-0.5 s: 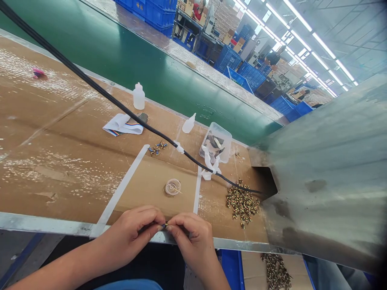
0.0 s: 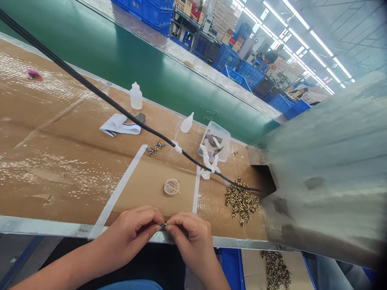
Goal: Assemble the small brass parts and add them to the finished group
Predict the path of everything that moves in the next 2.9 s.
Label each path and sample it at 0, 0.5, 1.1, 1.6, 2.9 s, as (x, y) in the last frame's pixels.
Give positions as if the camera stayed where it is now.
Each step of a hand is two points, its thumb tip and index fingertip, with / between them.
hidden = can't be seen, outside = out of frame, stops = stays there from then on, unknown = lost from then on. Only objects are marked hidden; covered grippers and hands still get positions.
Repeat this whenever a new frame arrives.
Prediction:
left hand: (157, 224)/(160, 232) (159, 222)/(161, 231) (161, 222)/(163, 230) (161, 223)/(164, 229) (159, 225)/(168, 226)
right hand: (169, 226)/(165, 231) (170, 225)/(166, 229) (171, 225)/(168, 226) (172, 224)/(169, 227) (174, 236)/(165, 231)

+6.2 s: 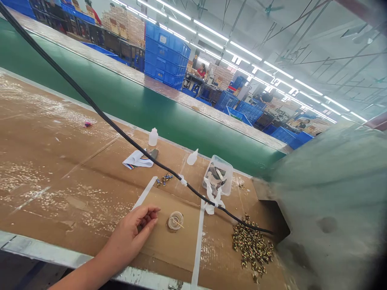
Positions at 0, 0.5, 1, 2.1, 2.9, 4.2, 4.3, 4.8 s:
small blue piece: hidden hidden (202, 259) (168, 238) (166, 232) (163, 230) stops
thin wooden toothpick: (179, 224) (179, 224) (179, 224) (179, 224) (179, 222) (173, 233) (172, 236) (173, 232)
left hand: (156, 218)/(160, 213) (155, 217)/(158, 212) (170, 248)/(175, 251) (166, 243)/(167, 239) (163, 236)/(167, 235) (161, 234)/(162, 230) (161, 234)/(162, 230) (162, 235)/(165, 231)

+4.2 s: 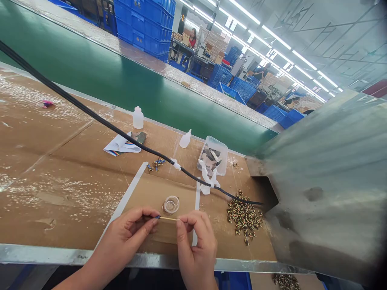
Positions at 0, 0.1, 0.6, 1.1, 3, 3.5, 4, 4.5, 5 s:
small blue piece: (158, 217) (157, 217) (157, 219) (158, 219) hidden hidden hidden (167, 235) (168, 236)
small brass part: hidden hidden hidden hidden hidden hidden (197, 230) (174, 234) (171, 235)
thin wooden toothpick: (169, 218) (168, 222) (169, 218) (179, 208) (177, 205) stops
right hand: (182, 222)/(176, 226) (178, 228)/(173, 229) (184, 221)/(178, 225) (190, 211)/(186, 214) (211, 213)/(208, 208) (241, 227)/(241, 232) (200, 232)/(199, 231) (177, 232)/(177, 234) (174, 235)/(172, 240)

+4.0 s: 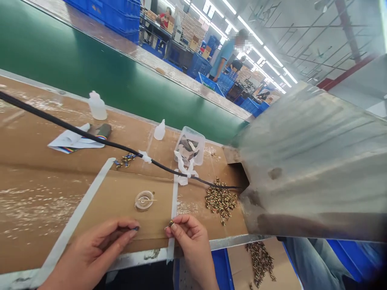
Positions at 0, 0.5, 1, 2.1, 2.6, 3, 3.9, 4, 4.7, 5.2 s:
small blue piece: hidden (136, 234) (137, 235) (137, 237) (139, 237) (139, 241) (138, 236) (138, 238) (136, 245) (135, 245)
small brass part: (171, 223) (144, 232) (141, 234) (140, 236) (141, 236) (142, 239) (142, 234) (142, 236) (139, 243) (138, 243)
right hand: (172, 225)/(174, 223) (147, 230)/(148, 231) (143, 234)/(143, 238) (143, 238)/(142, 241) (145, 238)/(143, 243) (146, 241)/(142, 247) (145, 235)/(142, 241) (145, 236)/(141, 240) (142, 242)/(139, 248) (142, 243)/(138, 249)

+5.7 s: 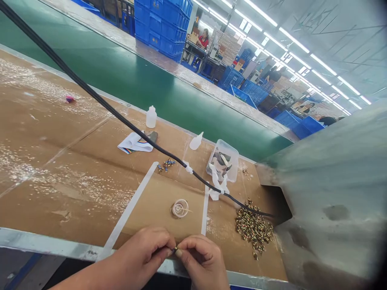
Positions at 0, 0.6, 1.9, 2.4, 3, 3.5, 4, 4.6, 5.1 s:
small brass part: (176, 249) (176, 249) (177, 249) (177, 249) (178, 248) (178, 248) (178, 248) (181, 247) (181, 242)
left hand: (168, 248)/(171, 260) (169, 249)/(170, 261) (170, 248)/(173, 259) (171, 248)/(173, 259) (170, 247)/(172, 258) (171, 247)/(173, 258) (171, 248)/(173, 258) (175, 243)/(175, 255) (178, 246)/(173, 260)
right hand: (179, 249)/(176, 254) (177, 249)/(175, 256) (179, 250)/(177, 254) (180, 251)/(177, 254) (179, 250)/(177, 252) (179, 250)/(177, 253) (180, 250)/(178, 253) (186, 251)/(182, 244) (185, 244)/(181, 248)

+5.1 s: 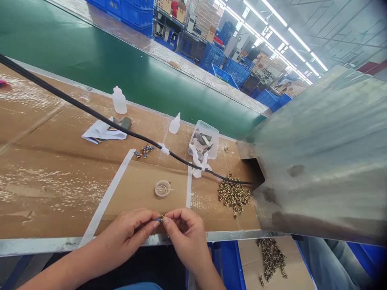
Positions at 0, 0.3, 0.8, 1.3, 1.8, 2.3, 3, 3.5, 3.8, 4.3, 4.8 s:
small blue piece: (159, 220) (160, 219) (145, 180) (145, 191) (144, 203) (144, 218) (150, 223) stops
small brass part: (162, 218) (163, 219) (148, 179) (148, 190) (148, 202) (148, 215) (154, 221) stops
small brass and blue assembly: (138, 155) (138, 155) (138, 155) (135, 153) (132, 151) (148, 213) (153, 219) stops
left hand: (158, 222)/(156, 235) (160, 222)/(157, 236) (144, 184)/(147, 189) (134, 152)/(143, 154) (132, 155)/(131, 157) (153, 215)/(145, 220) (147, 221)/(150, 224) (147, 224)/(149, 228) stops
right hand: (165, 219)/(163, 223) (164, 218)/(162, 224) (180, 213)/(176, 211) (184, 211)/(180, 209) (183, 211)/(180, 209) (156, 217)/(151, 216) (156, 223)/(153, 222) (155, 223)/(155, 224) stops

